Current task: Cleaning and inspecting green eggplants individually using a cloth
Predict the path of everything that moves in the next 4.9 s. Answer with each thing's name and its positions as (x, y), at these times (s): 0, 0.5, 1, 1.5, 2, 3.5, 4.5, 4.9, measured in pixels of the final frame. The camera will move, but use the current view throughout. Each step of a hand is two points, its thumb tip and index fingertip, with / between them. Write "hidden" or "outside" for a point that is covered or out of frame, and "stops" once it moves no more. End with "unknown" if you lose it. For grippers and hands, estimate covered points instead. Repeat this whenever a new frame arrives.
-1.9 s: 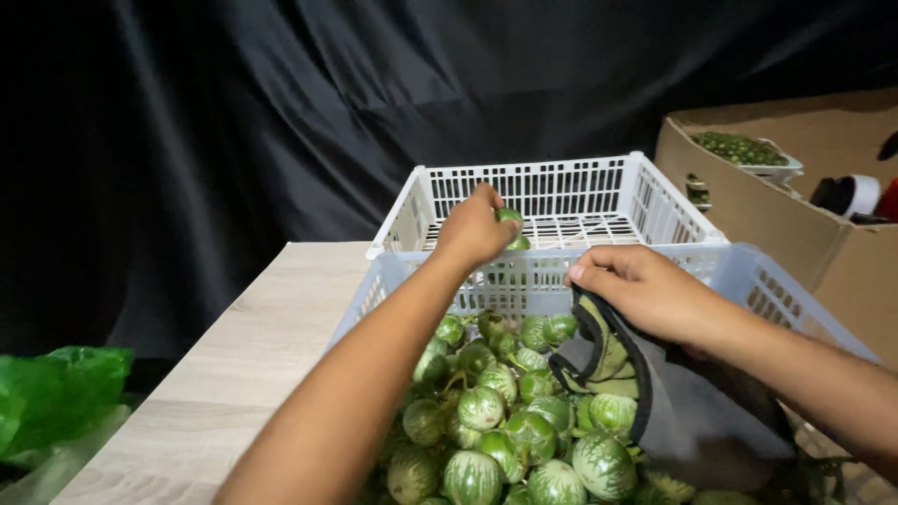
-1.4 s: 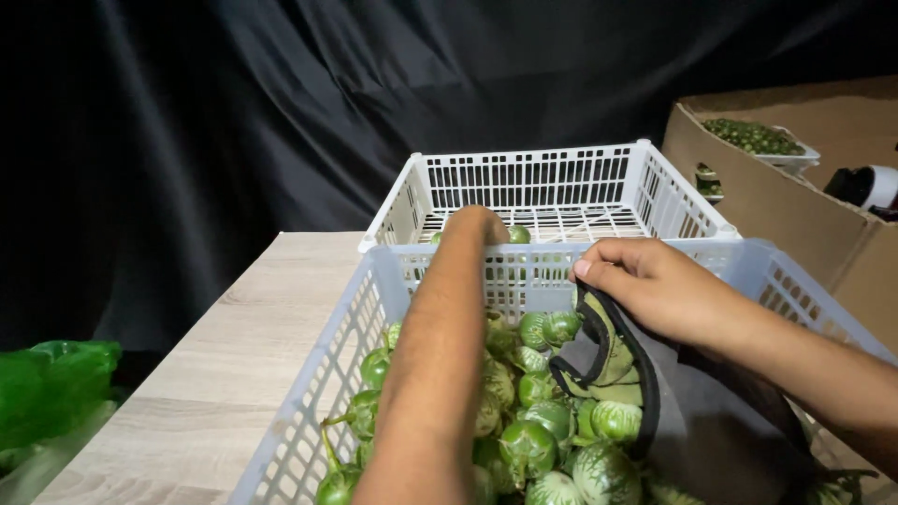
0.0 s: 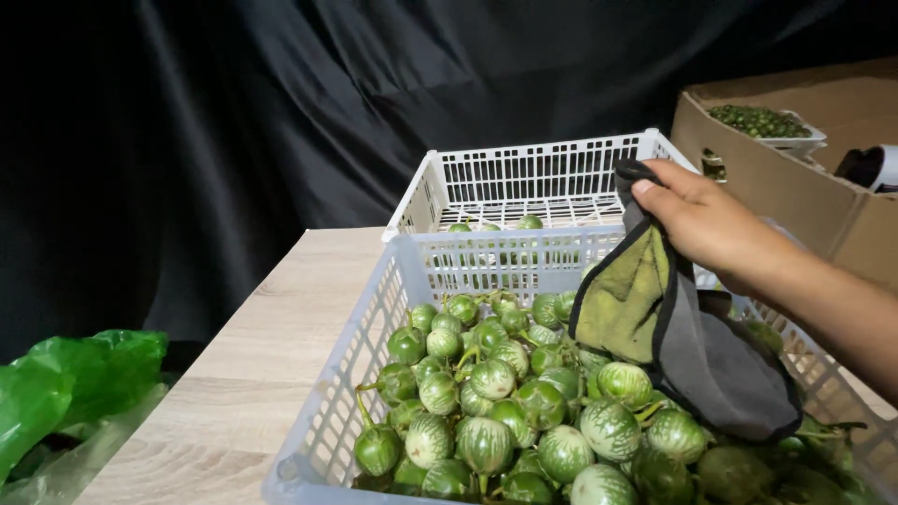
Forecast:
gray and green cloth: (673, 323) (674, 328) (676, 330) (680, 346) (686, 345) (683, 363) (681, 340) (675, 369)
round green eggplant: (540, 404) (540, 404) (559, 361) (579, 317) (587, 251) (596, 260) (615, 254) (590, 264)
right hand: (640, 184)/(616, 174) (631, 192)/(613, 194) (606, 250)/(612, 207) (618, 239)/(646, 245) (608, 215)/(600, 215) (596, 223)/(575, 253) (626, 193)/(611, 229) (597, 241)/(588, 224)

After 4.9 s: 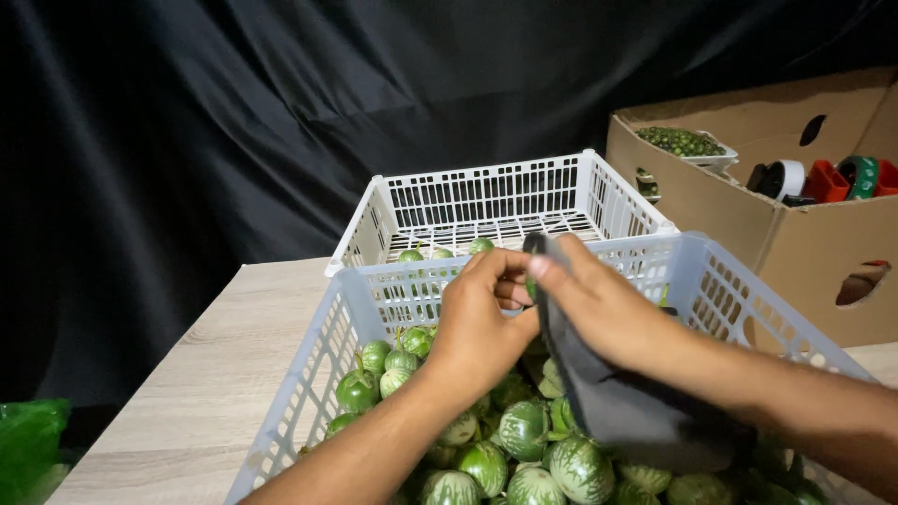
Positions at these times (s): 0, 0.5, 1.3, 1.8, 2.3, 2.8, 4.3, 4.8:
gray and green cloth: (629, 386) (628, 360) (628, 383) (633, 365) (637, 353) (632, 371) (627, 378) (640, 384)
round green eggplant: (539, 286) (559, 278) (539, 269) (558, 279) (571, 269) (556, 283) (548, 263) (554, 295)
left hand: (550, 306)/(531, 264) (566, 310)/(548, 252) (551, 289)/(518, 251) (571, 308)/(534, 253) (574, 298)/(553, 252) (562, 313)/(544, 259) (552, 277)/(538, 273) (564, 316)/(554, 287)
right hand: (544, 262)/(533, 244) (574, 230)/(551, 239) (527, 256)/(534, 236) (574, 227)/(552, 246) (581, 221)/(565, 232) (562, 227)/(541, 242) (564, 230)/(533, 263) (550, 244)/(529, 270)

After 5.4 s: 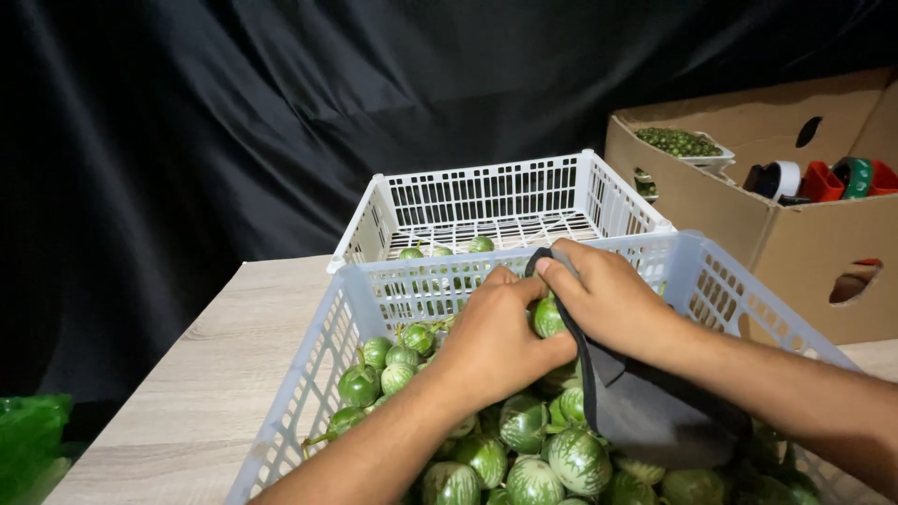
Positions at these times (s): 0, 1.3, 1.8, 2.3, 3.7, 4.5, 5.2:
gray and green cloth: (645, 387) (632, 362) (630, 370) (624, 377) (634, 389) stops
round green eggplant: (551, 317) (566, 261) (538, 251) (521, 252) (464, 215) (439, 259) hidden
left hand: (571, 337)/(545, 318) (578, 285)/(553, 228) (549, 276)/(521, 227) (533, 277)/(508, 231) (470, 220)/(442, 202) (429, 256)/(420, 249) (456, 219)/(454, 219)
right hand: (542, 260)/(550, 275) (561, 216)/(554, 264) (556, 216)/(542, 262) (544, 234)/(522, 258) (520, 314)/(535, 316) (586, 331)/(555, 288) (606, 305)/(610, 307)

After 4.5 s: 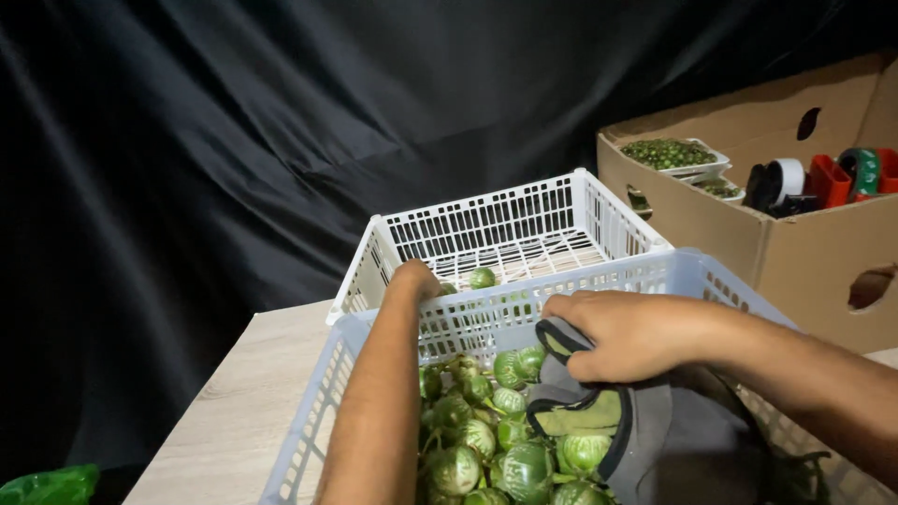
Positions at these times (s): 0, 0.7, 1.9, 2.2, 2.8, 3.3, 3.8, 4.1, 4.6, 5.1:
gray and green cloth: (645, 428) (651, 426) (636, 375) (640, 388) (621, 416) (622, 418) (630, 401) (626, 422) (640, 408) (635, 415)
round green eggplant with long stem: hidden hidden (515, 316) (531, 329) (504, 324) (510, 323) (538, 320) (519, 332) (541, 327) (533, 321)
left hand: (434, 290)/(426, 283) (454, 253)/(452, 253) (538, 341)/(506, 294) (548, 349)/(513, 305) (527, 324)/(498, 303) (534, 327)/(499, 309) (559, 344)/(518, 314) (549, 344)/(507, 314) (562, 357)/(523, 330) (550, 339)/(522, 321)
right hand: (584, 369)/(553, 322) (605, 336)/(611, 335) (576, 245)/(576, 257) (577, 258)/(572, 272) (505, 319)/(496, 280) (516, 299)/(490, 291) (552, 255)/(521, 278) (510, 311)/(492, 282) (551, 261)/(530, 297) (543, 267)/(516, 295)

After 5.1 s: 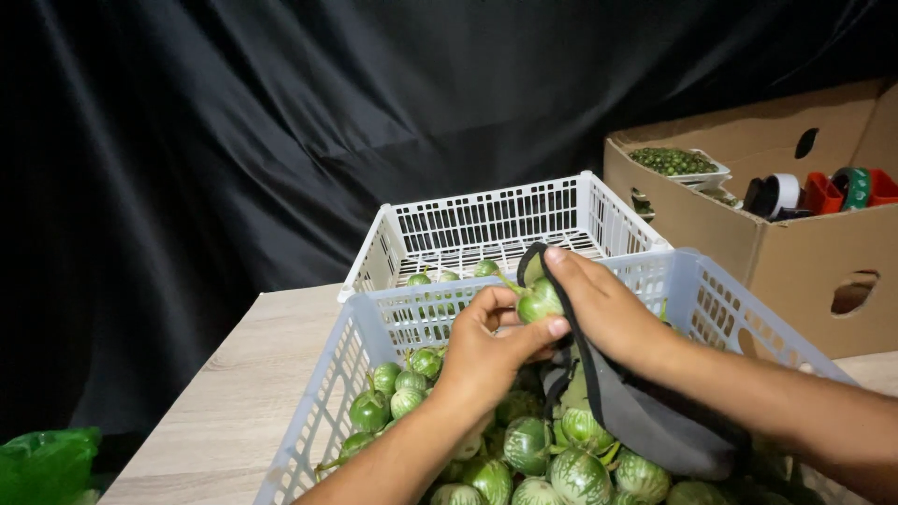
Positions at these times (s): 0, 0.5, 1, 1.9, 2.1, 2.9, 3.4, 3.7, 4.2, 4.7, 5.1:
round green eggplant with long stem: (540, 303) (546, 299) (529, 288) (553, 312) (549, 302) (555, 303) (532, 308) (551, 323) (570, 317) (540, 310) (569, 330)
left hand: (556, 319)/(529, 304) (537, 302)/(543, 313) (531, 301)/(524, 310) (540, 336)/(555, 268) (566, 342)/(523, 278) (556, 343)/(546, 270) (551, 336)/(526, 301) (567, 356)/(545, 302) (555, 347)/(563, 281) (563, 346)/(538, 295) (575, 367)/(566, 295)
right hand: (553, 252)/(525, 279) (552, 244)/(578, 286) (538, 277)/(533, 279) (551, 251)/(536, 285) (561, 245)/(541, 279) (552, 247)/(542, 283) (537, 282)/(520, 285) (545, 262)/(530, 293) (551, 251)/(544, 285) (538, 266)/(541, 301) (554, 252)/(540, 293)

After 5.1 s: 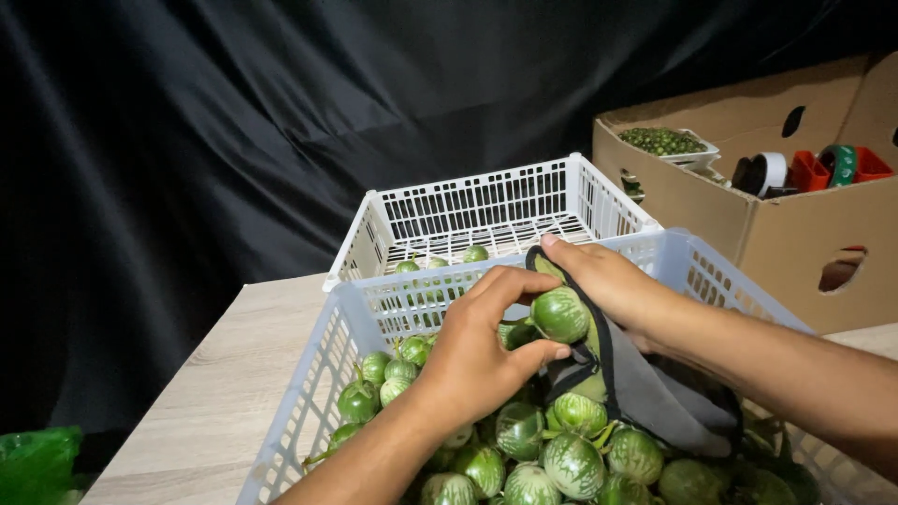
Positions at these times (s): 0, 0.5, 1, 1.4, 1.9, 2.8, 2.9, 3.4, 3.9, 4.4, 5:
gray and green cloth: (631, 372) (620, 396) (629, 377) (624, 368) (625, 390) (630, 375) (627, 375) (631, 378) (626, 373) (620, 354) (616, 372)
round green eggplant with long stem: (560, 314) (512, 296) (541, 303) (544, 286) (515, 283) (539, 289) (533, 286) (533, 290) (526, 264) (505, 262) (516, 272)
left hand: (566, 352)/(556, 278) (531, 317)/(508, 289) (556, 342)/(540, 279) (528, 317)/(541, 263) (538, 311)/(509, 257) (560, 321)/(527, 270) (558, 318)/(511, 275) (559, 332)/(522, 260) (545, 298)/(499, 240) (509, 262)/(500, 275) (520, 278)/(532, 303)
right hand: (543, 235)/(529, 277) (516, 274)/(493, 254) (546, 246)/(529, 276) (548, 235)/(524, 267) (532, 259)/(498, 233) (543, 229)/(522, 259) (545, 230)/(518, 248) (544, 241)/(519, 264) (539, 244)/(536, 290) (558, 209)/(529, 241) (539, 237)/(517, 260)

